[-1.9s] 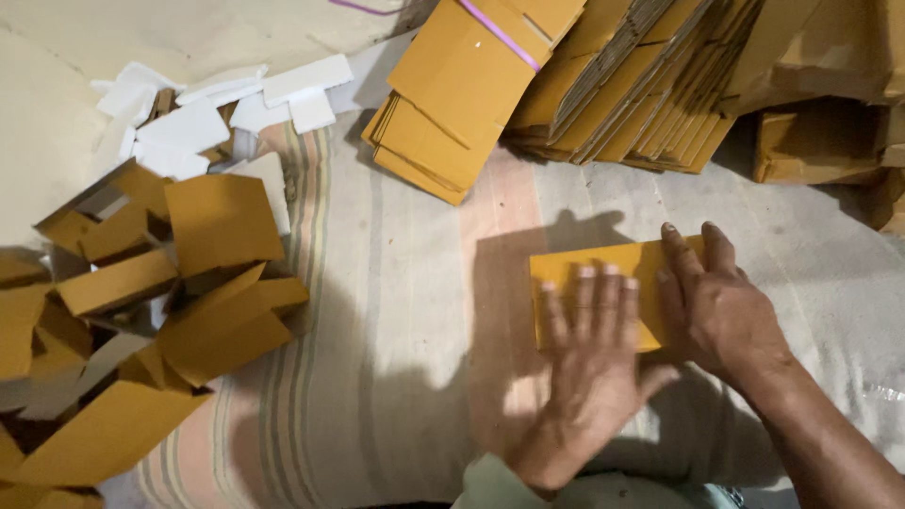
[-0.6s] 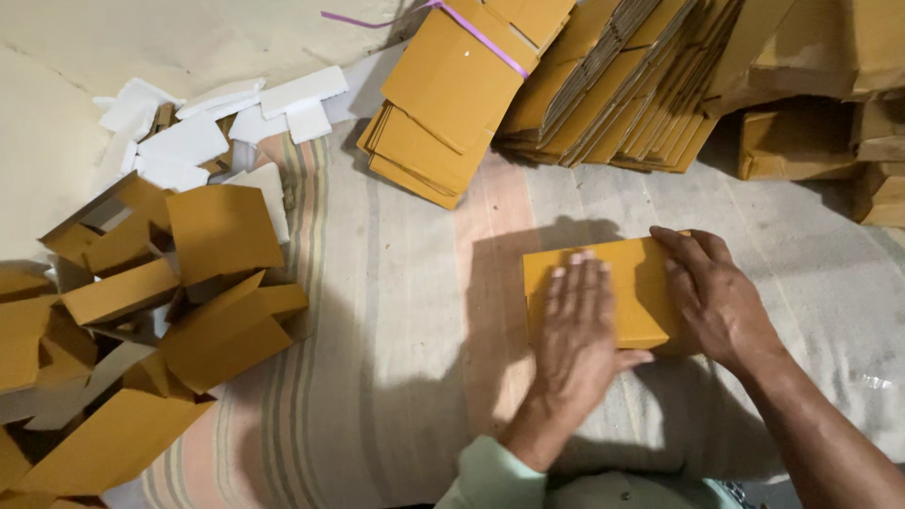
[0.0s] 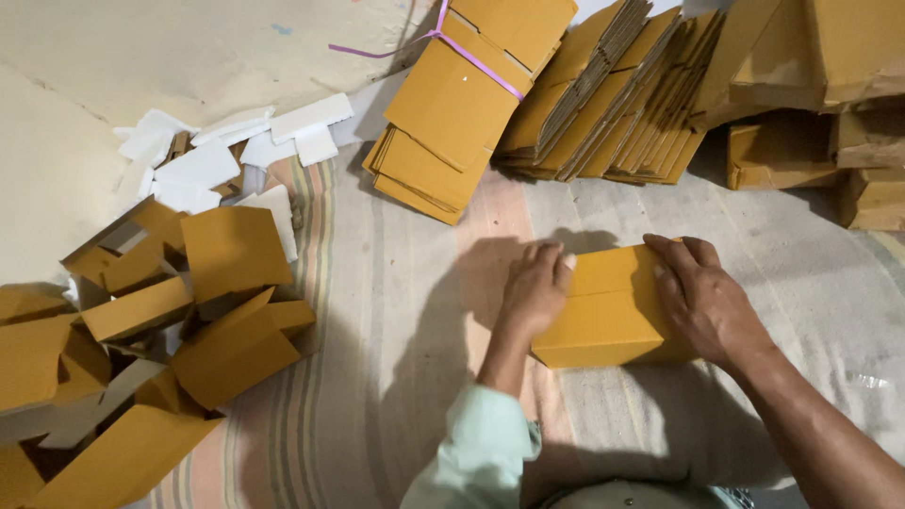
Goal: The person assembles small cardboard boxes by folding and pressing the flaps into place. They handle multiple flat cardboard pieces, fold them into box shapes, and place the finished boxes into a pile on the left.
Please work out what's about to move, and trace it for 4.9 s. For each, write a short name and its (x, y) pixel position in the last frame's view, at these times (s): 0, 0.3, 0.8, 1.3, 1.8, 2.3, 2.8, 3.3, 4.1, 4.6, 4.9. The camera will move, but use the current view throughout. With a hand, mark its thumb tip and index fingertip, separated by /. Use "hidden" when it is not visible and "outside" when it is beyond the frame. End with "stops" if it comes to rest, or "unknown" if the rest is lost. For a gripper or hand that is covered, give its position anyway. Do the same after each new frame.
left hand: (573, 256)/(553, 242) (548, 253)/(544, 241) (530, 313)/(525, 289) (610, 252)/(594, 247) (593, 260)/(578, 258) (678, 260)/(662, 240) (604, 265)/(577, 237) (632, 266)/(617, 227) (559, 273)/(550, 264) (555, 267)/(549, 256) (559, 270)/(552, 256)
right hand: (662, 267)/(654, 239) (663, 264)/(655, 238) (663, 261)/(655, 241) (670, 264)/(676, 227) (679, 266)/(686, 233) (694, 247)/(692, 239) (681, 248)/(683, 236) (682, 248)/(690, 232) (610, 261)/(631, 253) (571, 347)/(571, 286) (661, 319)/(647, 263)

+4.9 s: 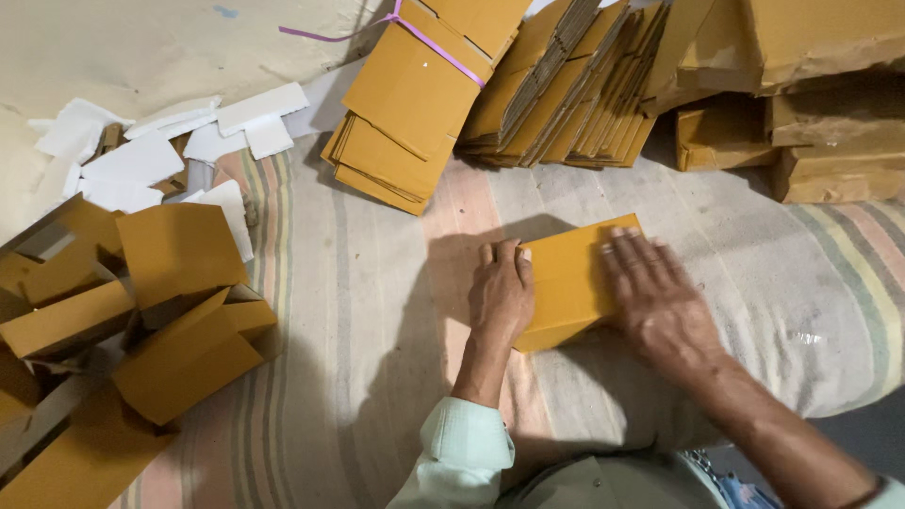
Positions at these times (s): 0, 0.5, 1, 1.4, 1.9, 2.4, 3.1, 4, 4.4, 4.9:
left hand: (524, 255)/(516, 243) (519, 254)/(512, 240) (525, 254)/(484, 233) (559, 259)/(527, 228) (526, 248)/(504, 230) (547, 254)/(522, 225) (542, 265)/(500, 239) (536, 268)/(507, 238) (517, 264)/(496, 247) (532, 234)/(510, 237)
right hand: (621, 298)/(607, 244) (537, 319)/(540, 256) (640, 285)/(637, 235) (580, 258)/(596, 210) (589, 241)/(596, 218) (595, 246)/(607, 214) (578, 268)/(620, 211) (587, 252)/(606, 206) (597, 237)/(615, 214) (573, 225)/(604, 228)

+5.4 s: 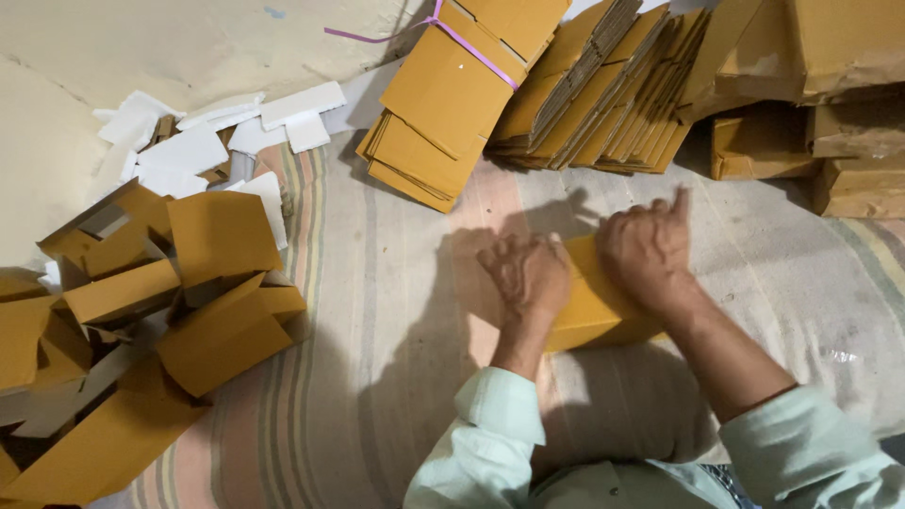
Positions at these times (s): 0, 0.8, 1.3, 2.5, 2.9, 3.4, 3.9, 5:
left hand: (556, 245)/(540, 243) (552, 258)/(530, 241) (553, 276)/(526, 242) (566, 271)/(544, 235) (551, 254)/(532, 237) (560, 260)/(521, 214) (576, 259)/(537, 235) (576, 242)/(542, 247)
right hand: (620, 235)/(637, 249) (622, 238)/(642, 220) (619, 262)/(635, 210) (608, 261)/(622, 209) (603, 241)/(618, 206) (628, 231)/(653, 179) (607, 248)/(645, 205) (601, 233)/(645, 237)

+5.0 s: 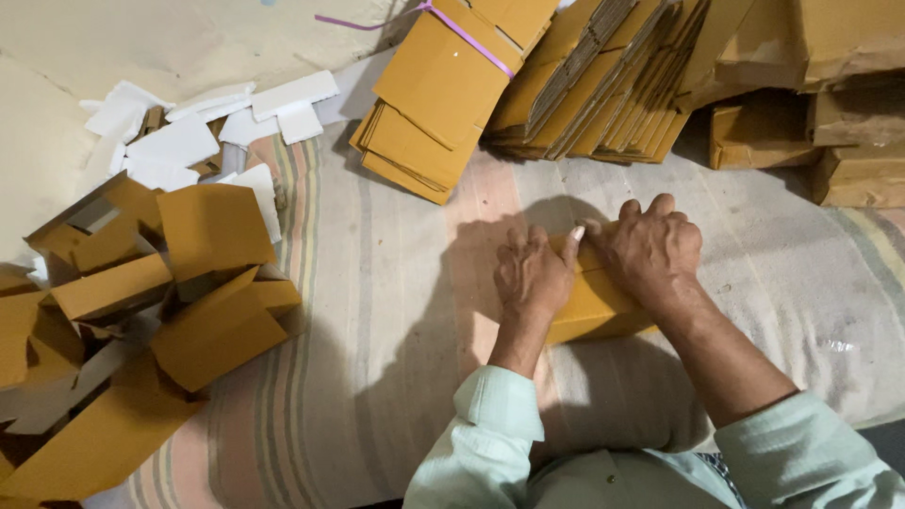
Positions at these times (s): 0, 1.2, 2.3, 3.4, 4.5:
small yellow-brown cardboard box: (595, 280) (591, 281) (574, 227) (577, 274) (584, 280)
left hand: (573, 234)/(538, 239) (551, 268)/(502, 236) (532, 264)/(517, 229) (537, 294)/(505, 265) (540, 295)/(515, 247)
right hand: (598, 224)/(642, 228) (631, 247)/(666, 189) (630, 266)/(632, 205) (642, 269)/(661, 228) (572, 297)/(601, 229)

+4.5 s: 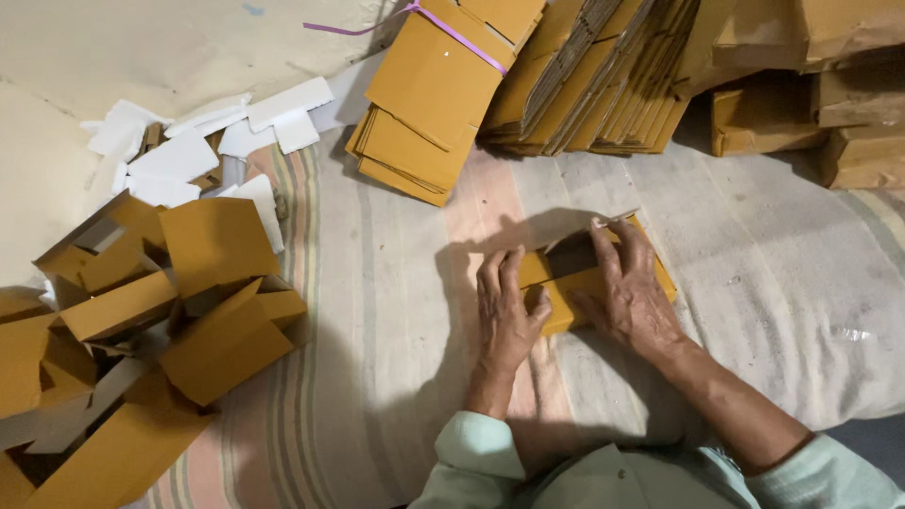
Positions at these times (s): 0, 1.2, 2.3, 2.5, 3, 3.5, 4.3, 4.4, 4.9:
left hand: (543, 293)/(515, 246) (570, 273)/(547, 244) (595, 244)/(572, 214) (563, 278)/(543, 245) (546, 275)/(537, 246) (543, 272)/(530, 239) (541, 240)/(534, 235) (542, 233)/(536, 239) (539, 229)/(532, 236)
right hand: (575, 294)/(601, 224) (588, 247)/(607, 201) (616, 235)/(641, 197) (606, 240)/(616, 198) (565, 257)/(568, 211) (547, 264)/(557, 226) (550, 241)/(560, 234) stops

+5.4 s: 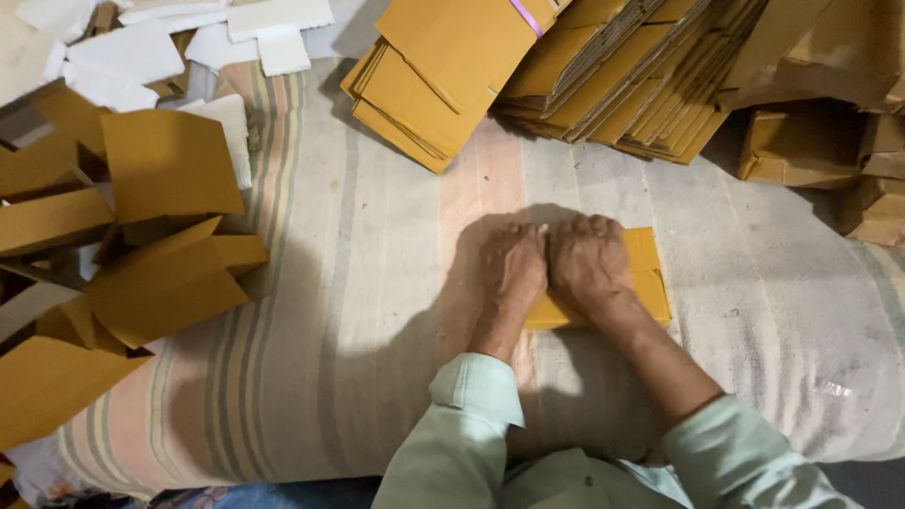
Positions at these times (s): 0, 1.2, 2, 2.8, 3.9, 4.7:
left hand: (542, 226)/(533, 236) (571, 234)/(569, 228) (566, 237)/(563, 229) (573, 343)/(570, 250) (559, 312)/(569, 247) (580, 256)/(545, 217)
right hand: (569, 250)/(582, 230) (586, 227)/(599, 227) (577, 225)/(588, 225) (568, 334)/(581, 238) (575, 315)/(586, 240) (613, 230)/(627, 195)

